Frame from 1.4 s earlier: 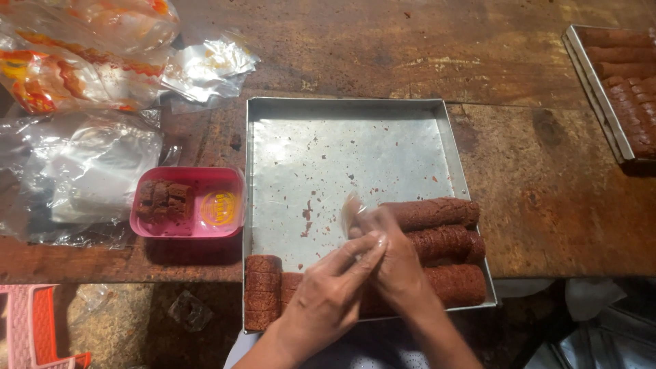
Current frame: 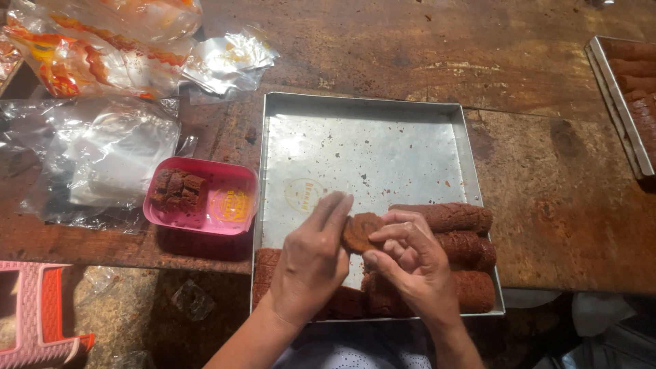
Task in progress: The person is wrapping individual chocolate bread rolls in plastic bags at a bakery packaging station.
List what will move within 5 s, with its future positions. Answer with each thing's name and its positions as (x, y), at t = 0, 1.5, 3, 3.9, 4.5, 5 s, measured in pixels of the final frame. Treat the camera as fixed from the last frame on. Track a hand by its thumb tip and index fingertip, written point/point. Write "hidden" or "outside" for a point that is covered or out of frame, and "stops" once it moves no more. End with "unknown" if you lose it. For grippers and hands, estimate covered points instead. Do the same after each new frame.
chocolate roll slice: (348, 299) (345, 294) (343, 221) hidden hidden hidden
chocolate roll slice: hidden hidden hidden (363, 225) (377, 236) (378, 243)
small clear bag with yellow logo: (232, 205) (241, 205) (326, 217) hidden hidden hidden
left hand: (329, 242)/(348, 194) (233, 209)/(244, 184) (351, 263)/(372, 223) (242, 204)/(238, 190) (235, 194)/(229, 199) (245, 196)/(236, 202)
right hand: (371, 256)/(373, 239) (347, 297)/(345, 289) (348, 218)/(342, 210) (352, 232)/(368, 203) (384, 225)/(380, 212) (389, 230)/(380, 221)

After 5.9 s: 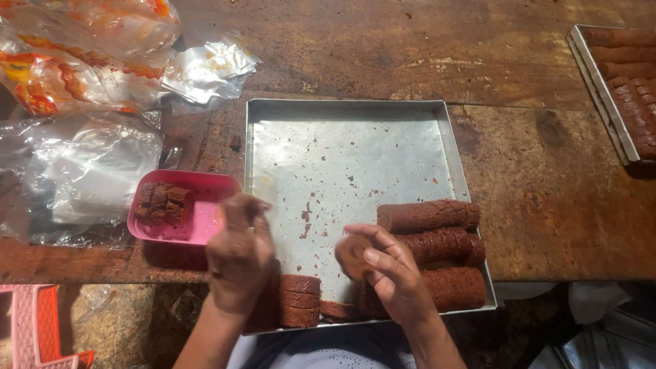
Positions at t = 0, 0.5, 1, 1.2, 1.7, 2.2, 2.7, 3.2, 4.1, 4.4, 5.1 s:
chocolate roll slice: (356, 255) (355, 249) (356, 247) (362, 239) hidden hidden hidden hidden hidden hidden hidden
chocolate roll slice: (337, 311) (337, 311) (337, 311) (337, 311) (337, 311) (331, 269) (347, 249) (345, 263) (339, 248) hidden hidden
chocolate roll slice: (300, 283) (300, 283) (300, 283) (300, 283) (300, 283) (300, 283) (300, 283) (300, 283) (300, 283) (300, 283) (325, 231)
small clear bag with yellow logo: (256, 195) (312, 210) (351, 214) (355, 214) hidden hidden hidden hidden hidden hidden hidden
small clear bag with yellow logo: hidden (224, 216) (224, 216) (224, 216) (225, 210) (223, 215) (226, 214) (292, 210) (330, 236) (356, 7) hidden
small clear bag with yellow logo: hidden hidden hidden hidden hidden hidden hidden (223, 219) (223, 219) (226, 208) (233, 185)
left hand: (255, 211)/(258, 210) (304, 234)/(321, 217) (340, 252)/(356, 214) (356, 266)/(374, 229) (229, 215)/(219, 187) (229, 222)/(216, 205) (228, 215)/(228, 194) (293, 240)/(306, 224) (329, 288)/(356, 249) (242, 177)/(208, 168) (239, 194)/(241, 190)
right hand: (367, 258)/(349, 231) (357, 230)/(349, 228) (353, 256)/(362, 231) (347, 244)/(356, 202) (344, 272)/(338, 237) (336, 284)/(344, 277) (358, 246)/(356, 229) (356, 293)/(336, 233) (334, 254)/(336, 253) (408, 126)/(403, 105) (341, 222)/(333, 227)

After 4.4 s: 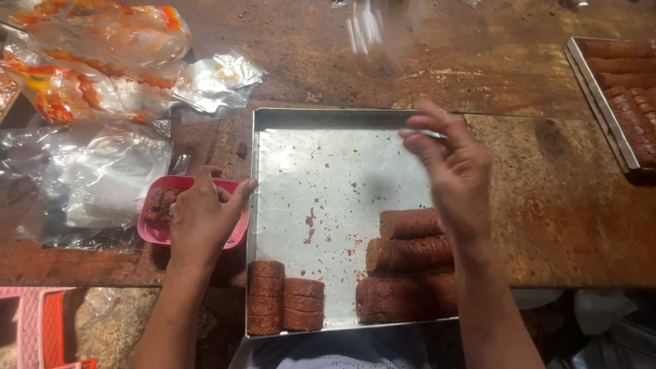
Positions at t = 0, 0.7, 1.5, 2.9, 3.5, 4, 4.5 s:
stack of clear bags with yellow logo: (220, 80) (220, 80) (220, 80) (224, 68) (226, 54) (220, 42) (308, 31)
chocolate roll slice: (304, 287) (333, 236) (353, 226) (332, 235) (351, 210) (370, 186) outside
small clear bag with yellow logo: (237, 212) (243, 191) (321, 211) (327, 234) (349, 209) (371, 185) outside
left hand: (252, 183)/(219, 175) (248, 199)/(251, 196) (332, 250)/(337, 200) (212, 71)/(195, 65) (228, 67)/(208, 51) (228, 49)/(217, 39) (295, 58)/(297, 54)
right hand: (412, 135)/(408, 115) (347, 228)/(340, 233) (340, 247)/(369, 208) (332, 227)/(343, 254) unknown

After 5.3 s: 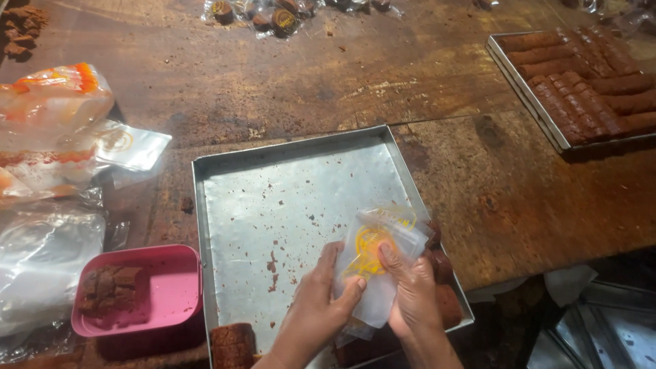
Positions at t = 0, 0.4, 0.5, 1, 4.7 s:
pink plastic tub: (137, 290) (137, 290) (137, 290) (137, 290) (157, 235)
stack of clear bags with yellow logo: (376, 261) (384, 252) (392, 247) (404, 283) outside
left hand: (363, 281)/(353, 249) (360, 280)/(348, 245) (375, 286)/(361, 262) (316, 267)/(349, 249) outside/(145, 365)
right hand: (380, 247)/(380, 231) (376, 256)/(371, 231) (381, 258)/(367, 233) (413, 252)/(445, 210) (215, 259)/(215, 270)

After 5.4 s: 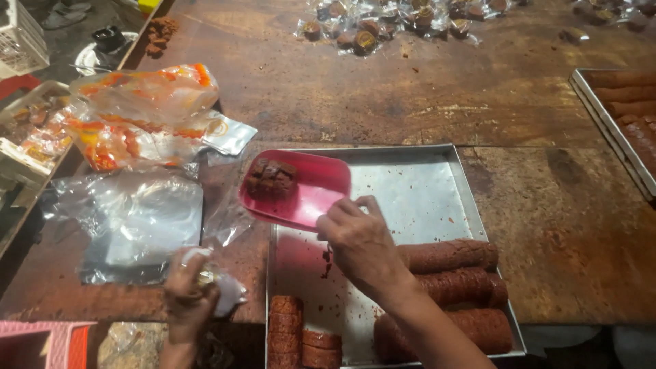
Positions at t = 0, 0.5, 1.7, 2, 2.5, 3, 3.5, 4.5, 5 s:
pink plastic tub: (294, 190) (217, 252) stops
stack of clear bags with yellow logo: (213, 282) (157, 297) (403, 367) (368, 361) (259, 252) (256, 252) stops
small clear bag with yellow logo: hidden hidden hidden hidden hidden hidden (375, 265) (397, 287) (382, 283)
left hand: (206, 275)/(207, 259) (93, 284)/(116, 270) (379, 309)/(434, 329) (333, 277)/(394, 294) (234, 248)/(243, 240) (239, 239)/(241, 238) (354, 265)/(345, 275) (371, 290)/(387, 273) (359, 275)/(367, 263)
right hand: (330, 224)/(327, 233) (245, 279)/(259, 287) (402, 364)/(407, 350) (371, 339)/(372, 336) (272, 238)/(286, 243) (351, 270)/(348, 267) (359, 308)/(365, 261) (386, 292)/(416, 227) (367, 313)/(385, 242)

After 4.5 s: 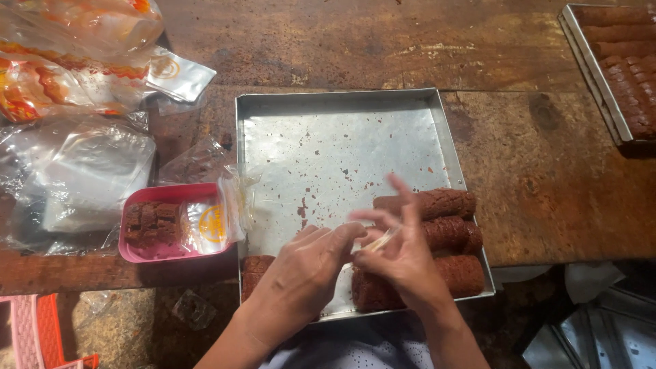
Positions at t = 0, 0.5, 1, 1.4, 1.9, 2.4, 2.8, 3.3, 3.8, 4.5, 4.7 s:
chocolate roll slice: (300, 297) (300, 297) (300, 297) (300, 297) (300, 297) (321, 247) (347, 244) (348, 247) hidden hidden hidden
chocolate roll slice: (298, 309) (298, 309) (298, 309) (298, 309) (298, 309) (298, 309) (298, 309) (298, 309) (298, 309) (321, 272) (341, 261)
small clear bag with yellow logo: (373, 244) (357, 241) (362, 270) (346, 267) (313, 243) (294, 193) (330, 195) (330, 190) (416, 45) hidden hidden
small clear bag with yellow logo: hidden hidden hidden hidden hidden hidden hidden hidden (216, 219) (243, 205) (271, 213)
left hand: (345, 249)/(362, 231) (332, 235)/(340, 222) (340, 244)/(364, 220) (321, 253)/(316, 214) (279, 220)/(290, 211) (256, 234)/(275, 186) (335, 245)/(335, 200) (337, 252)/(348, 206) (205, 208)/(197, 186) (232, 248)/(245, 205) (305, 254)/(319, 221)
right hand: (361, 250)/(392, 180) (342, 273)/(360, 197) (352, 243)/(356, 213) (348, 239)/(343, 256) (343, 249)/(351, 240) (332, 250)/(326, 247) (349, 266)/(352, 243) (344, 247)/(346, 216) (434, 133)/(424, 126) (326, 275)/(320, 243) (348, 292)/(347, 227)

